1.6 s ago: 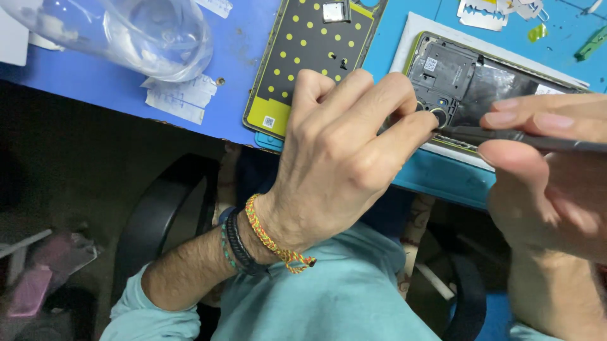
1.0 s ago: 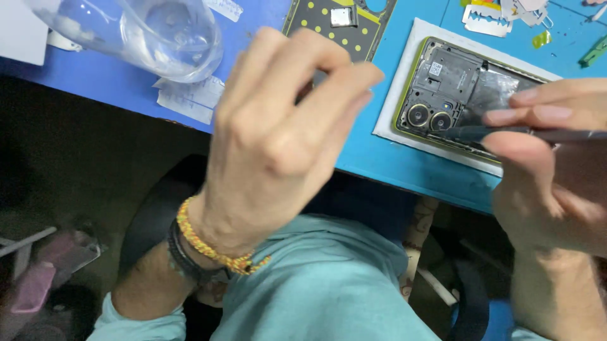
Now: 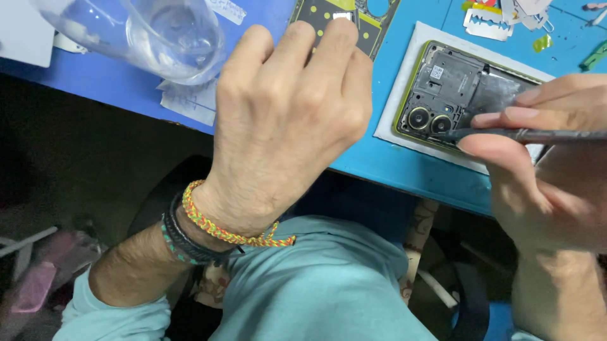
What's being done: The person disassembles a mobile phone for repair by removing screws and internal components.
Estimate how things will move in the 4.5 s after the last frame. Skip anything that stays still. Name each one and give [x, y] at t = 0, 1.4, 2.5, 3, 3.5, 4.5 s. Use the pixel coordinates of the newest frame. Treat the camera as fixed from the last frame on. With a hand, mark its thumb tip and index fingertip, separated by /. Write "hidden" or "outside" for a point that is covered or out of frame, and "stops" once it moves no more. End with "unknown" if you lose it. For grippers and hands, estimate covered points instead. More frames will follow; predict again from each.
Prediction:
dark grey precision screwdriver: [541, 136] [542, 137] [544, 128] [539, 102] [546, 80] [539, 70]
left hand: [327, 72]/[318, 98] [371, 104]/[384, 91] [379, 117]/[393, 102] [412, 122]/[414, 112] [396, 105]/[418, 93] [281, 100]/[324, 59]
right hand: [497, 130]/[504, 117] [477, 124]/[503, 122] [512, 109]/[508, 123] [558, 93]/[533, 111] [544, 96]/[524, 87] [559, 97]/[536, 85]

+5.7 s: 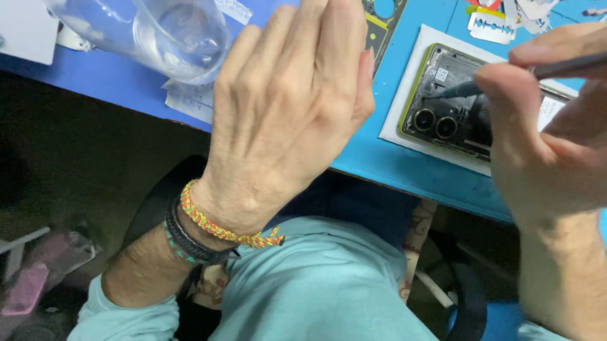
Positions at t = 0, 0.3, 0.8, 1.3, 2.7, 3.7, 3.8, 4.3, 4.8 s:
dark grey precision screwdriver: [541, 72] [541, 74] [534, 69] [525, 85] [533, 70] [572, 39] [565, 36] [549, 30] [561, 29]
left hand: [340, 62]/outside [359, 74]/[353, 54] [361, 87]/[366, 79] [398, 130]/[401, 116] [426, 100]/[418, 98] [482, 74]/[490, 57] [473, 70]/[475, 64] [422, 104]/[462, 47] [418, 101]/[451, 39]
right hand: [505, 87]/[495, 84] [519, 87]/[504, 75] [486, 83]/[498, 62] [477, 82]/[495, 74] [579, 78]/[544, 84] [596, 84]/[550, 53] [593, 75]/[547, 50] [560, 58]/[539, 43] [579, 50]/[576, 24]

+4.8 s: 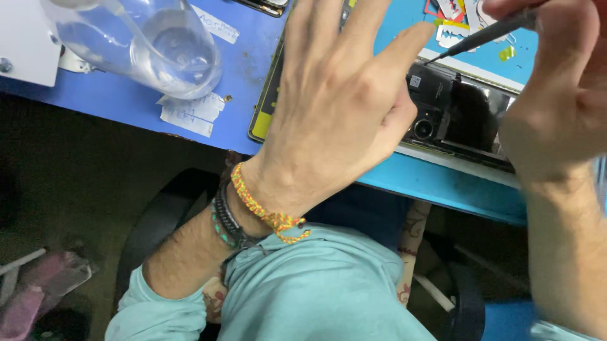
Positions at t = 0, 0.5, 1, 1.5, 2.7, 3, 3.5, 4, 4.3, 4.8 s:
dark grey precision screwdriver: [517, 21] [504, 30] [519, 4] [513, 21] [526, 11] [527, 9] [511, 12] [493, 8] [494, 10] [490, 18]
left hand: [392, 95]/[414, 36] [284, 78]/[334, 2] [329, 86]/[325, 89] [348, 70]/[338, 71] [370, 76]/[382, 63] [398, 53]/[398, 51] [420, 43]/[423, 39] [394, 57]/[411, 35] [392, 60]/[411, 36] [369, 92]/[391, 60]
right hand: [534, 39]/[530, 15] [538, 15]/[532, 10] [542, 28]/[525, 14] [500, 34]/[491, 29] [506, 51]/[491, 36] [577, 53]/[530, 28] [552, 36]/[525, 9] [519, 31]/[488, 22] [519, 34]/[506, 18] [497, 28]/[485, 12]

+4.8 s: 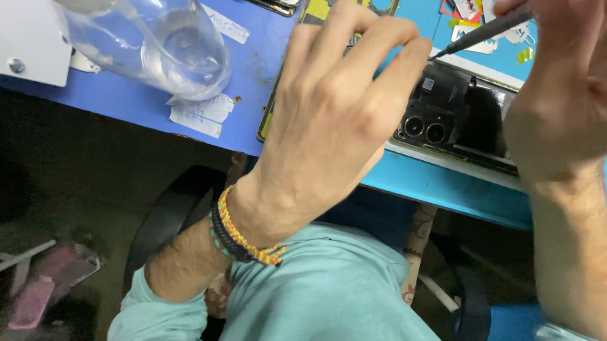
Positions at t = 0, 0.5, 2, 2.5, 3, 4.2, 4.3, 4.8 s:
dark grey precision screwdriver: [517, 17] [494, 22] hidden hidden hidden [537, 68] [530, 73] [522, 67]
left hand: [385, 95]/[411, 62] [418, 173]/[408, 118] [422, 174]/[414, 118] [461, 187]/[421, 108] [337, 96]/[334, 76] [376, 72]/[386, 57] [386, 79]/[392, 66] [379, 108]/[397, 82]
right hand: [524, 28]/[511, 11] [514, 42]/[494, 23] unknown

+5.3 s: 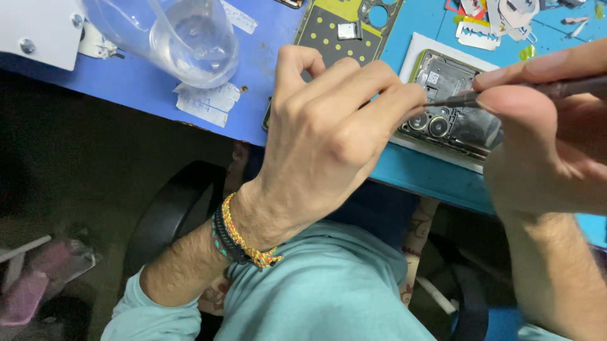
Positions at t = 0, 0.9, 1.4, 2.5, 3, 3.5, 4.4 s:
dark grey precision screwdriver: [541, 92] [508, 110] [500, 115] [490, 112] [481, 116] [487, 126] [489, 119]
left hand: [411, 111]/[414, 100] [398, 121]/[403, 112] [391, 133]/[400, 116] [381, 168]/[397, 135] [381, 168]/[396, 130] stops
right hand: [517, 102]/[496, 105] [500, 123]/[481, 126] [475, 115]/[456, 129] [479, 113]/[462, 106] [433, 131]/[468, 91] [439, 123]/[451, 114] [440, 118]/[447, 106]

